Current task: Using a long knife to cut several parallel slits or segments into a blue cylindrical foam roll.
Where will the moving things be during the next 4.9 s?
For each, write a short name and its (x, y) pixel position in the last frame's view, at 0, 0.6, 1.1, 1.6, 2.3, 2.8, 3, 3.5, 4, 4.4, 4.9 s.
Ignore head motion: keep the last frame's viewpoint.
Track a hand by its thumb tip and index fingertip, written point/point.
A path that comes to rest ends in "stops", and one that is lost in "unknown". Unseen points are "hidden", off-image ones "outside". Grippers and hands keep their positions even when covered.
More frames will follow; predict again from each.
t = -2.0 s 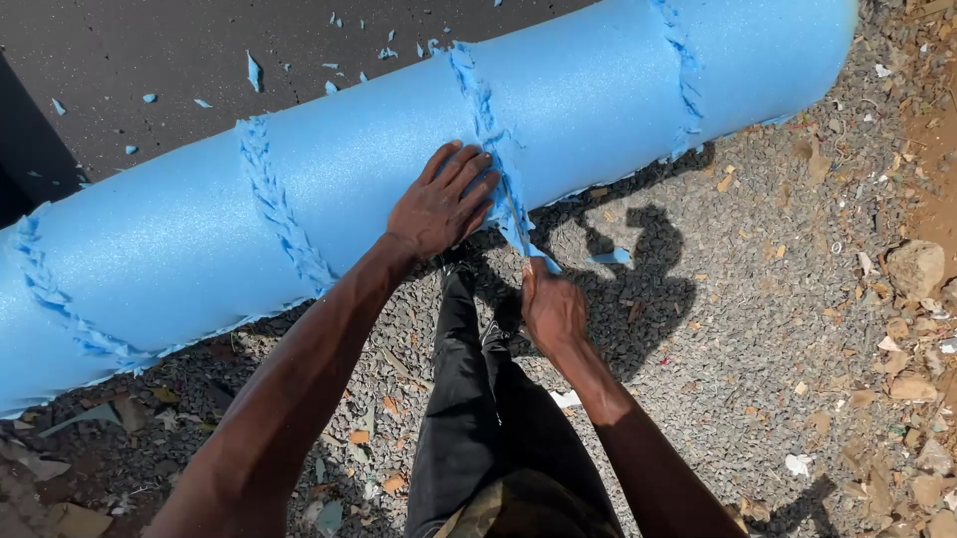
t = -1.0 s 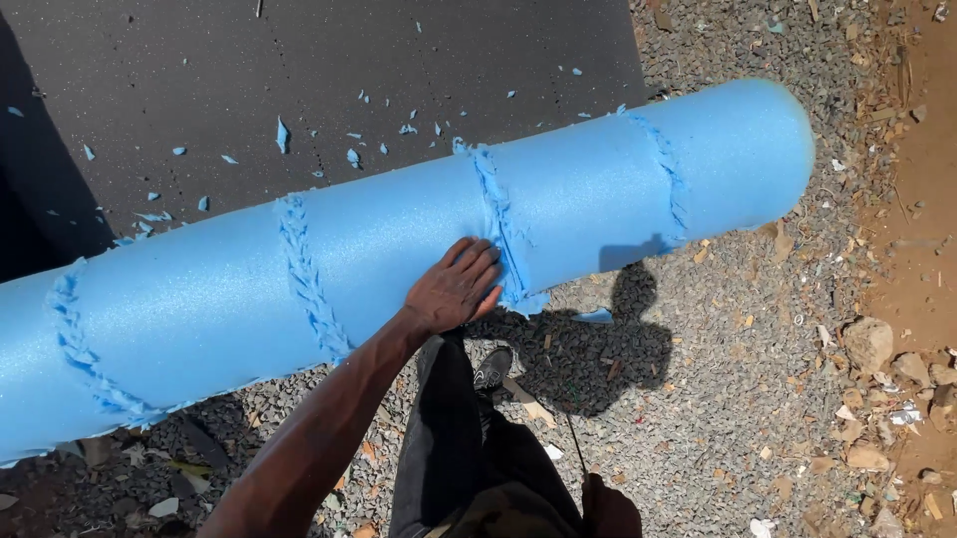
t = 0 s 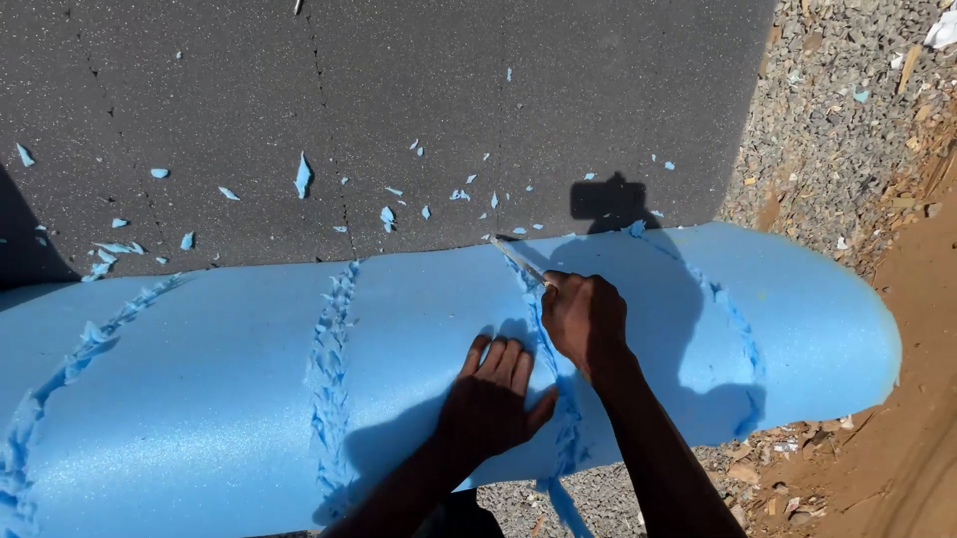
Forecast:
long thin knife with wrapped handle: (529, 267) (513, 258) (503, 259) (508, 253) (551, 327) (564, 355) (580, 440) outside outside (559, 472) (546, 452)
blue foam strip: (565, 505) (565, 505) (565, 505) (565, 505) (565, 505) (565, 505) (565, 505) (565, 505) (565, 505) (549, 489) (549, 527)
left hand: (557, 393)/(529, 358) (544, 385)/(521, 352) (522, 356)/(516, 338) (493, 254)/(493, 248) (487, 249)/(483, 245) (543, 322)/(523, 304) (545, 464)/(536, 415) (534, 453)/(516, 413) outside (544, 477)/(533, 479) (537, 495)/(537, 521)
right hand: (554, 292)/(542, 283) (530, 270)/(529, 259) (517, 281)/(526, 292) (523, 266)/(528, 279) (581, 369)/(568, 338) (579, 382)/(568, 366) (599, 496)/(589, 463) outside/(597, 537) outside (605, 521)/(599, 508) (598, 493)/(597, 471)

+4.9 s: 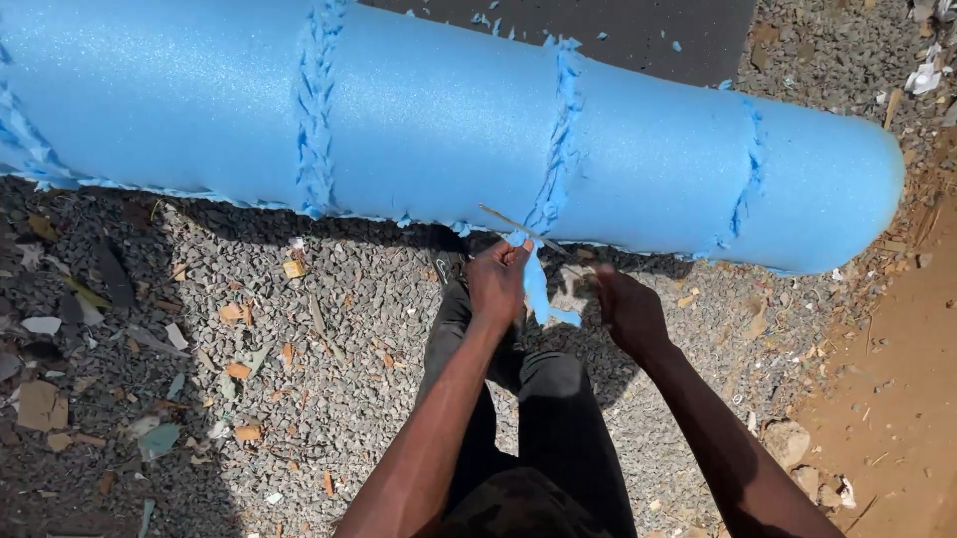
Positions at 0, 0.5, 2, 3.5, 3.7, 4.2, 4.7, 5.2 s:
long thin knife with wrapped handle: (541, 239) (567, 237) outside outside outside outside (378, 49) (379, 59)
left hand: (529, 240)/(525, 272) (536, 254)/(532, 286) outside (354, 19)/(348, 20) (378, 57)/(366, 63) (369, 66)/(374, 82) (374, 73)/(379, 87) (372, 65)/(377, 78)
right hand: (594, 281)/(594, 272) (597, 264)/(606, 263) (460, 63)/(458, 77) outside outside outside (383, 58)/(392, 81) (389, 86)/(393, 78)

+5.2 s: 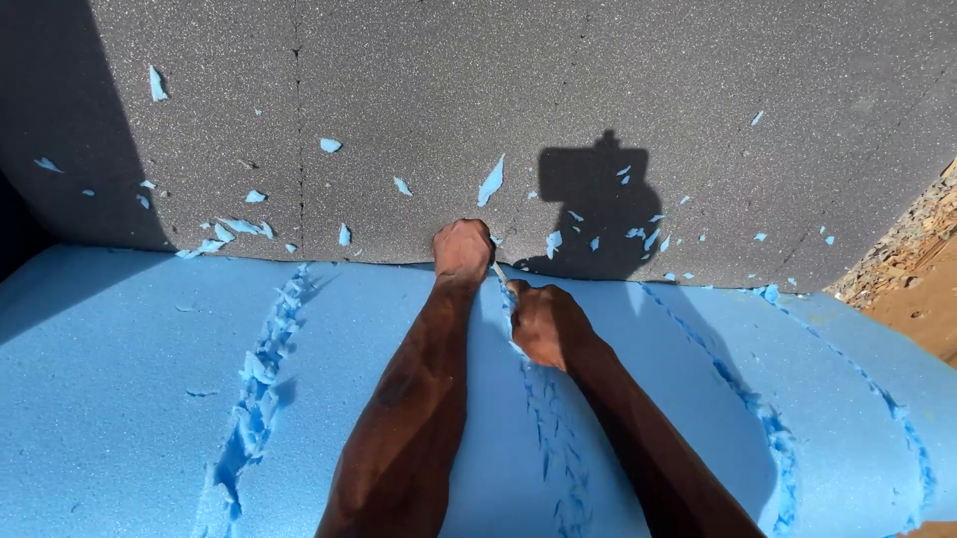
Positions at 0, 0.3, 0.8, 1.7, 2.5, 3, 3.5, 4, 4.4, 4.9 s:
long thin knife with wrapped handle: (504, 281) (532, 308) (524, 321) (545, 323) (547, 345) (588, 409) (596, 451) (601, 487) (599, 532) outside
left hand: (476, 241)/(481, 253) (481, 237)/(487, 251) (480, 239)/(485, 251) (481, 243)/(487, 256) (503, 332)/(502, 325) (512, 314)/(504, 315) outside/(548, 509) outside outside outside
right hand: (523, 335)/(521, 310) (510, 287)/(517, 282) (475, 258)/(482, 265) (519, 303)/(528, 288) (503, 303)/(538, 322) (541, 365)/(549, 380) (558, 395)/(566, 407) (561, 441)/(580, 443) (578, 481)/(584, 486) (586, 536)/outside

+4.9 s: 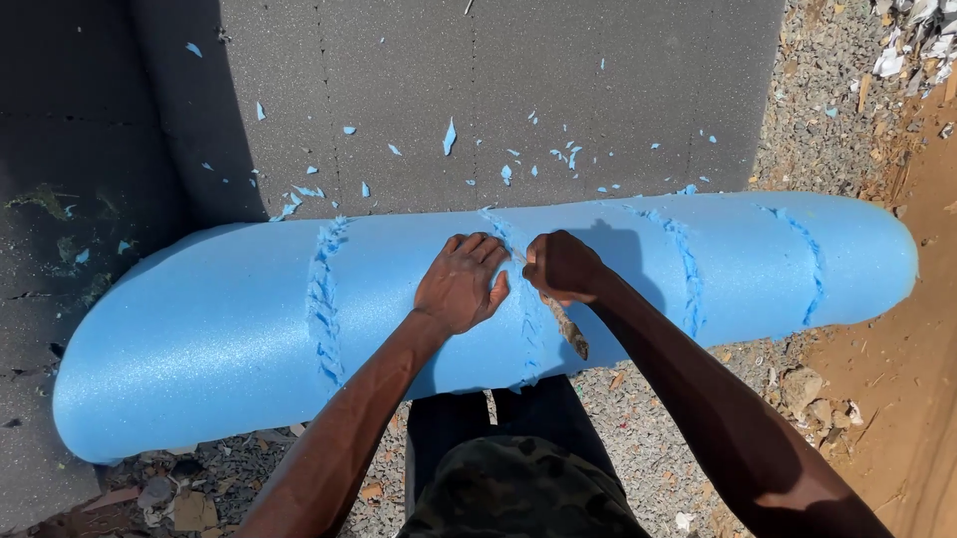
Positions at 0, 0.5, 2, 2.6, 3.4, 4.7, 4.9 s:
long thin knife with wrapped handle: (553, 305) (543, 333) (541, 388) (530, 385) (514, 403) (547, 401) (542, 356)
left hand: (506, 274)/(503, 263) (504, 277)/(501, 265) (523, 373)/(527, 357) (522, 381)/(519, 361) (519, 381)/(515, 366) (508, 361)/(496, 354) (513, 360)/(509, 349)
right hand: (527, 271)/(539, 287) (532, 283)/(539, 303) (539, 370)/(542, 351) (531, 390)/(534, 390) (513, 410)/(519, 404) (544, 406)/(547, 406) (545, 348)/(548, 345)

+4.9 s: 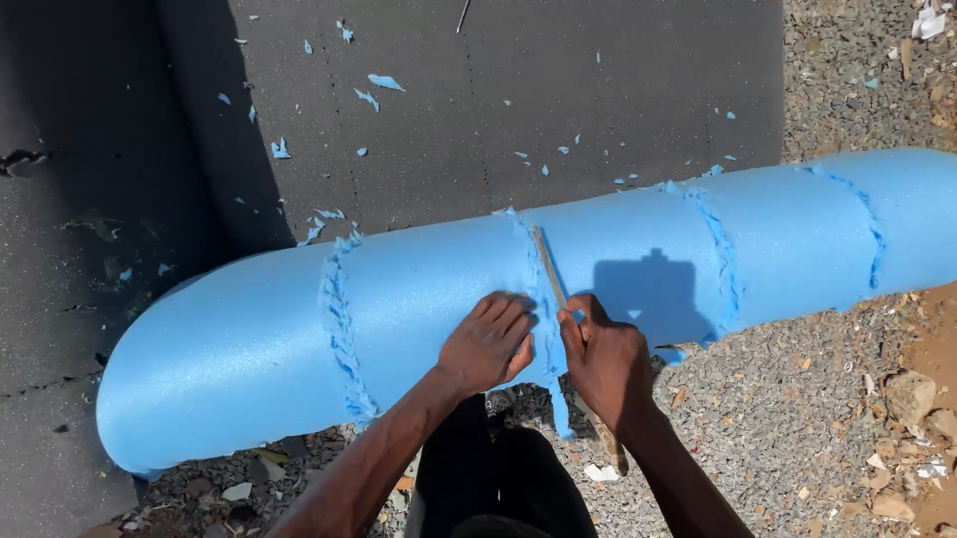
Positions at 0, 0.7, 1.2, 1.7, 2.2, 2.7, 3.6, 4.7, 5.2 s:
long thin knife with wrapped handle: (565, 314) (558, 208) (559, 224) (570, 220) (590, 255) (613, 346) (573, 376) (624, 462) (580, 360)
left hand: (534, 321)/(529, 313) (479, 247)/(468, 230) (472, 246)/(464, 227) (474, 245)/(467, 230) (475, 250)/(466, 234) (517, 271)/(521, 259) (528, 279)/(528, 272) (574, 391)/(555, 401) (553, 371)/(559, 388)
right hand: (567, 303)/(571, 303) (520, 192)/(516, 193) (537, 226)/(542, 223) (526, 212)/(529, 217) (555, 240)/(550, 238) (568, 291)/(561, 277) (564, 386)/(577, 365) (634, 502)/(623, 490) (591, 363)/(590, 356)

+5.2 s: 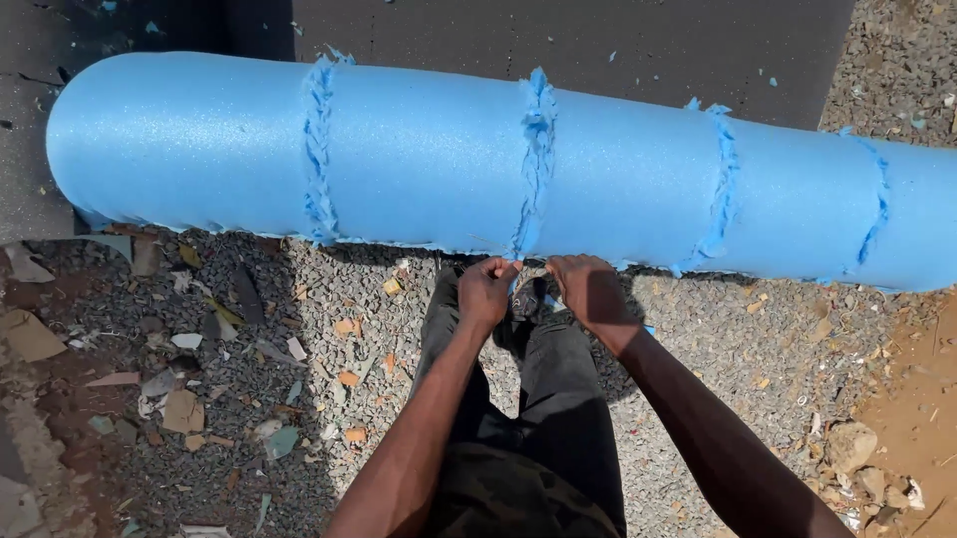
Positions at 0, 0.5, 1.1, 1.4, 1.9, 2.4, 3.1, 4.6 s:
long thin knife with wrapped handle: (544, 265) (558, 265) (594, 201) (567, 163) (563, 227) (580, 105) (642, 78) (534, 127)
clump of blue foam scraps: (538, 96) (538, 96) (538, 96) (541, 128) (487, 51) (537, 70) (246, 71) hidden
left hand: (514, 257)/(515, 276) (527, 279)/(524, 296) (548, 138)/(536, 92) (533, 116)/(540, 116) (502, 53)/(494, 41) (524, 69)/(527, 78) (267, 66)/(262, 64) (510, 104)/(454, 61)
right hand: (554, 269)/(555, 264) (596, 291)/(598, 286) (599, 206)/(577, 210) (569, 176)/(553, 197) (572, 226)/(557, 252) (571, 87)/(562, 109) (642, 75)/(622, 101) (528, 186)/(539, 148)

